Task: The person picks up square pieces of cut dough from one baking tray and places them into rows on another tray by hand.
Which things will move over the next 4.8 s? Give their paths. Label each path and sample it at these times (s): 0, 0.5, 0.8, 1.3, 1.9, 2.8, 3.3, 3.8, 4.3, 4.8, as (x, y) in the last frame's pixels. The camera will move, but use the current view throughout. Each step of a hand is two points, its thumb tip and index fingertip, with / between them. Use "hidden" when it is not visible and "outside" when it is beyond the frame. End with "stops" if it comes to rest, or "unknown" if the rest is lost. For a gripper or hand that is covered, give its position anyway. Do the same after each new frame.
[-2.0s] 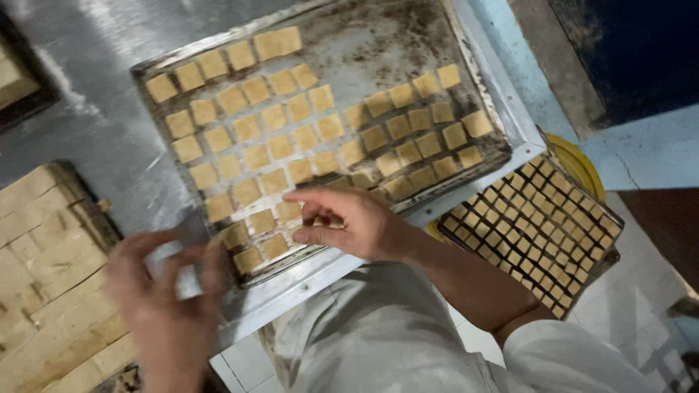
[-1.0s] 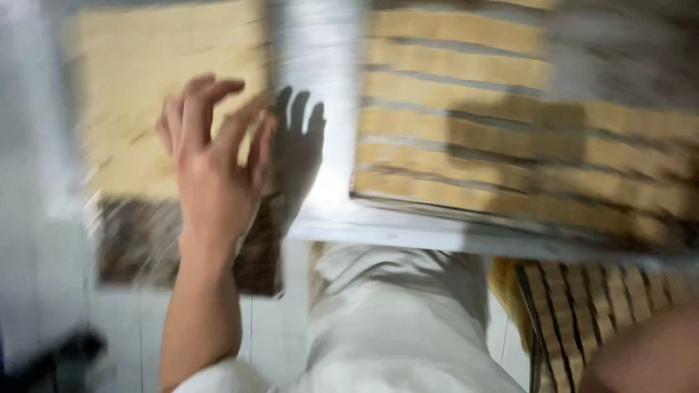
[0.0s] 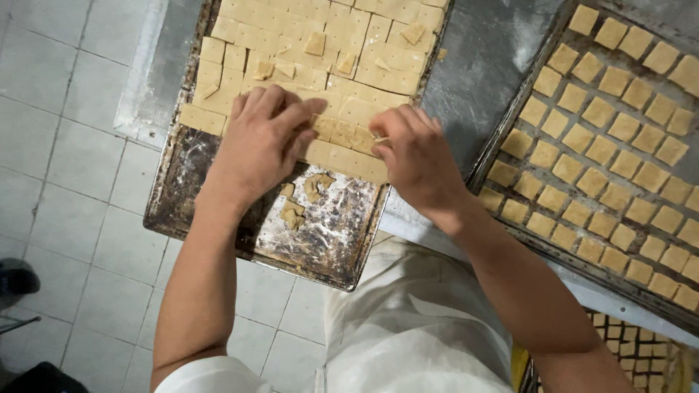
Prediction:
narrow dough scrap: (381, 140) (394, 132) (318, 246) stops
dough square: hidden hidden hidden (329, 129) (604, 164) outside outside stops
dough square: hidden hidden hidden (311, 128) (493, 164) outside outside stops
left hand: (310, 131)/(319, 105) (318, 135)/(327, 115) (310, 135)/(326, 116) (297, 130)/(307, 116) (379, 125)/(371, 121) outside outside outside outside outside
right hand: (376, 147)/(377, 128) (391, 134)/(386, 122) (355, 149)/(358, 122) (334, 156)/(344, 132) (698, 190)/outside outside outside outside outside outside

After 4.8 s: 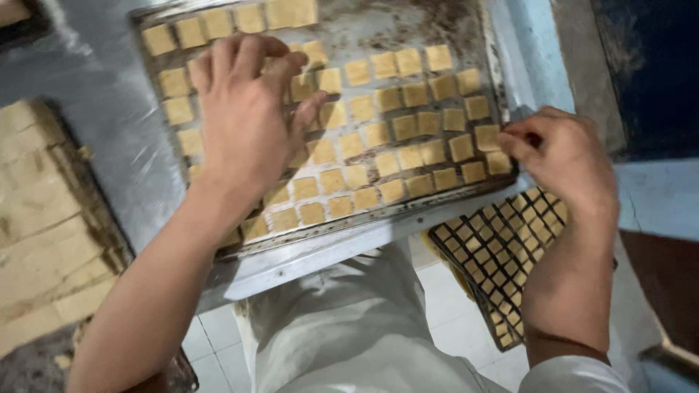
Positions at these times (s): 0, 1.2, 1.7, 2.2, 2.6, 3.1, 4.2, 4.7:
dough square: hidden hidden hidden hidden hidden (45, 364) outside (337, 95)
short dough strip: hidden (93, 328) (79, 339) (73, 343) (58, 354) (52, 360) outside (398, 64)
left hand: (315, 103)/(298, 66) (8, 367)/(7, 355) outside (16, 373)/(16, 351) (19, 378)/(22, 364) (35, 376)/(39, 360) outside (340, 103)/(325, 104)
right hand: (502, 138)/(510, 130) (109, 325)/(107, 311) (105, 336)/(84, 326) (94, 337)/(88, 331) (80, 348)/(78, 338) (72, 351)/(60, 344) (13, 337)/(15, 322) (410, 64)/(409, 56)

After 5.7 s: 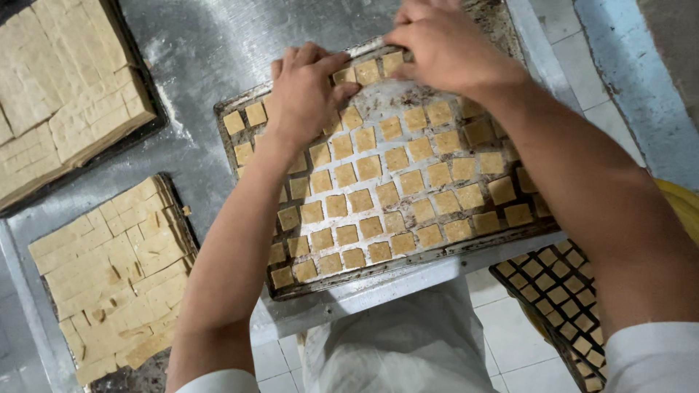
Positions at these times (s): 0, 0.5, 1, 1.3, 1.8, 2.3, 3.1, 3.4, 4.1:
dough square: (344, 77) (394, 60) hidden hidden hidden hidden hidden hidden hidden
short dough strip: (393, 64) (452, 45) (462, 41) (455, 38) (438, 51) stops
left hand: (357, 89)/(348, 59) (397, 70)/(392, 46) (425, 46)/(426, 33) (437, 41)/(442, 26) (435, 44)/(434, 25) (437, 41)/(437, 24) (138, 240)/(116, 215) (95, 374)/(92, 356) outside/(105, 383)
right hand: (387, 80)/(386, 48) (458, 70)/(470, 33) (465, 49)/(473, 5) (479, 32)/(470, 15) (485, 13)/(474, 9) (479, 23)/(474, 17) unknown

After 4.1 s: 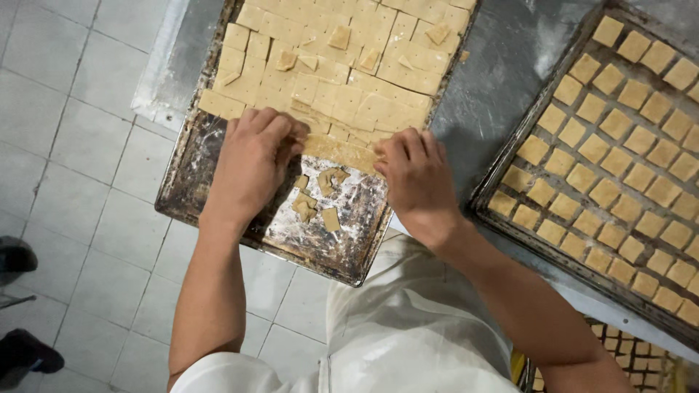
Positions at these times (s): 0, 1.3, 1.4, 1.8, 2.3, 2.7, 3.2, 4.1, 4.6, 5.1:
dough square: (313, 145) (349, 139) (362, 138) (417, 140) outside outside outside outside stops
dough square: (363, 159) (405, 137) (414, 133) (418, 184) outside outside outside outside stops
left hand: (300, 147)/(303, 133) (322, 144)/(319, 136) (328, 142)/(328, 132) (359, 142)/(371, 131) (613, 139)/(629, 125) outside outside outside (310, 125)/(303, 113) (268, 168)/(256, 162)
right hand: (376, 166)/(381, 151) (391, 146)/(391, 140) (400, 144)/(399, 139) (386, 184)/(391, 175) outside/(698, 152) outside outside outside unknown

